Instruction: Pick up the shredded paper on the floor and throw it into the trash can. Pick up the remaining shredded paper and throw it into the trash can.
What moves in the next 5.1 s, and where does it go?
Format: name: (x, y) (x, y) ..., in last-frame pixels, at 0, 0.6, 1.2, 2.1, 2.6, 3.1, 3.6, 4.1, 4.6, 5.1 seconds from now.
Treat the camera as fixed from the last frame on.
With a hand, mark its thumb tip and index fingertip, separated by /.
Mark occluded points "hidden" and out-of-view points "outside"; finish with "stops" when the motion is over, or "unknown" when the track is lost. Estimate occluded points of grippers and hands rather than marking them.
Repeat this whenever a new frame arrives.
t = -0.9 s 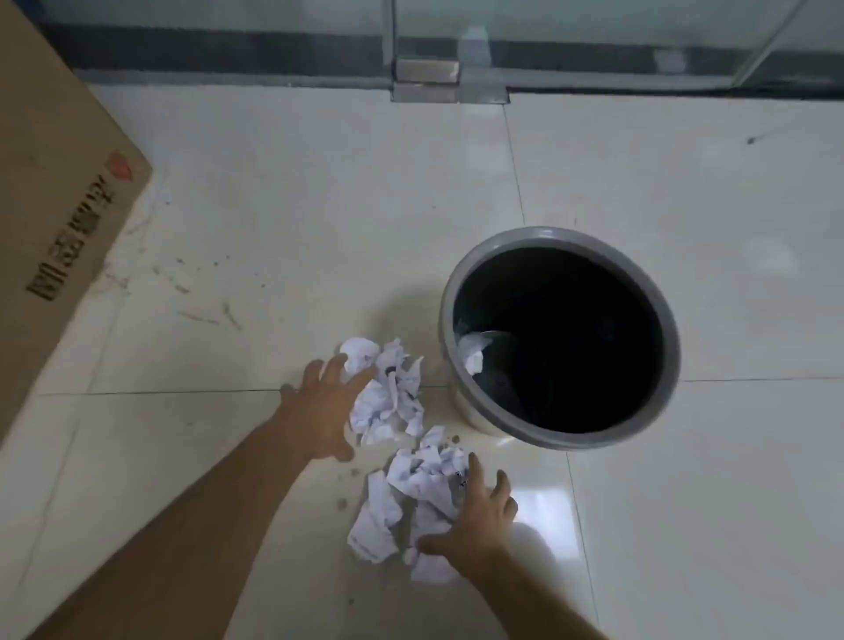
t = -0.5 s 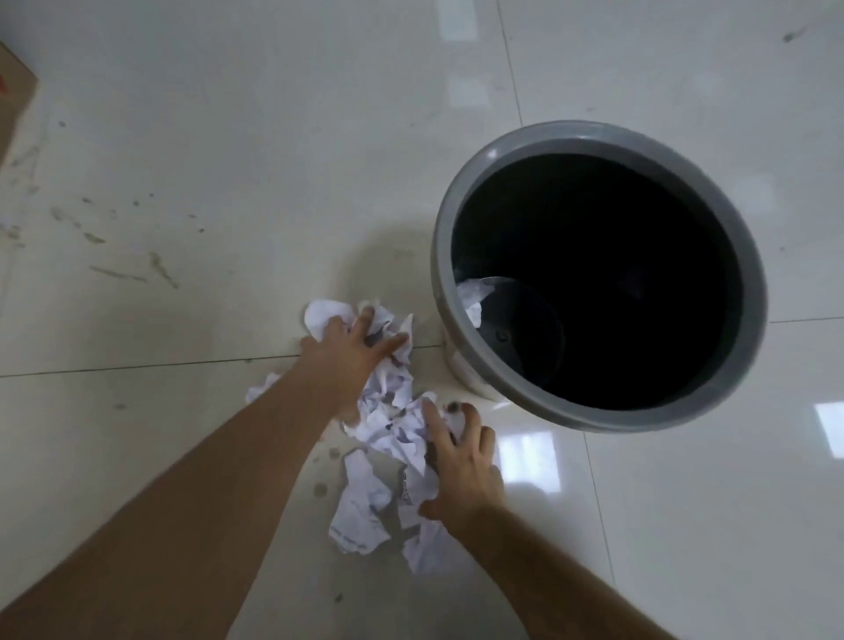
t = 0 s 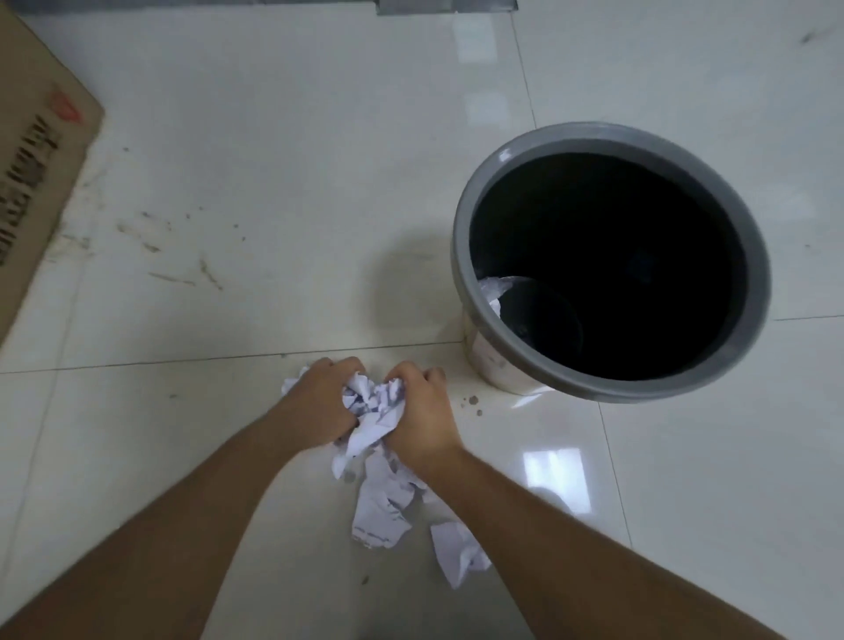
large bunch of white shredded paper: (371, 406) (595, 137) (609, 230) (546, 311) (546, 311) (546, 311) (546, 311) (546, 311) hidden hidden
small bunch of white shredded paper: (389, 508) (389, 508) (389, 508) (389, 508) (411, 516) (387, 471) (615, 145) (677, 231) hidden hidden
left hand: (366, 407)/(361, 398) (577, 129)/(582, 85) (593, 259)/(617, 148) (312, 465)/(316, 362) (399, 551)/(394, 473) (391, 467)/(379, 439) (566, 204)/(562, 137) (611, 270)/(613, 127) (489, 214)/(444, 158) (470, 228)/(473, 182)
right hand: (388, 428)/(391, 398) (629, 122)/(654, 48) (674, 224)/(688, 144) (439, 547)/(429, 416) (429, 540)/(413, 459) (393, 472)/(395, 463) (597, 179)/(598, 167) (678, 233)/(669, 168) (722, 241)/(789, 161) (744, 268)/(739, 210)

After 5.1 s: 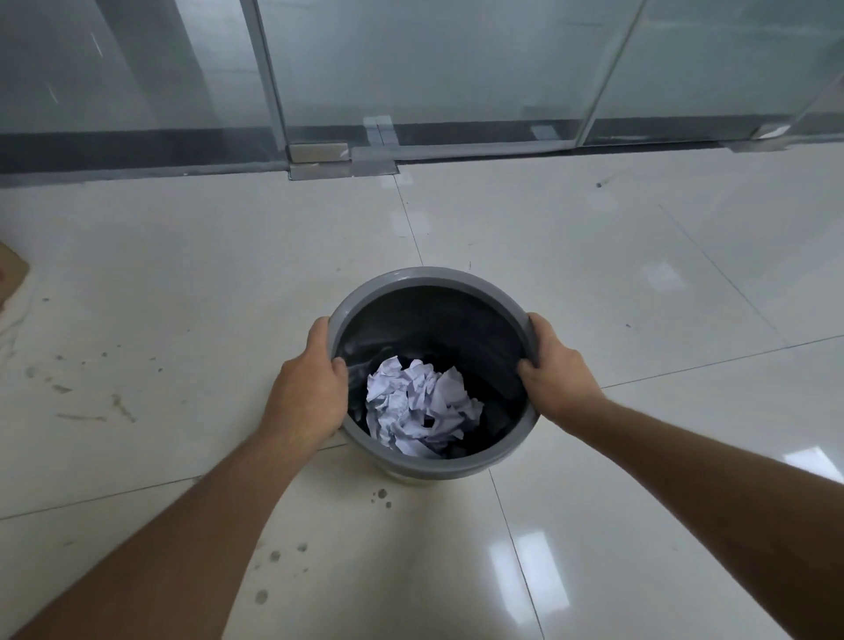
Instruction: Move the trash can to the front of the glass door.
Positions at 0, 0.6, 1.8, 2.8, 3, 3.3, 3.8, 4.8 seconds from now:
gray-rimmed yellow trash can: (433, 375) hidden hidden hidden hidden hidden hidden outside

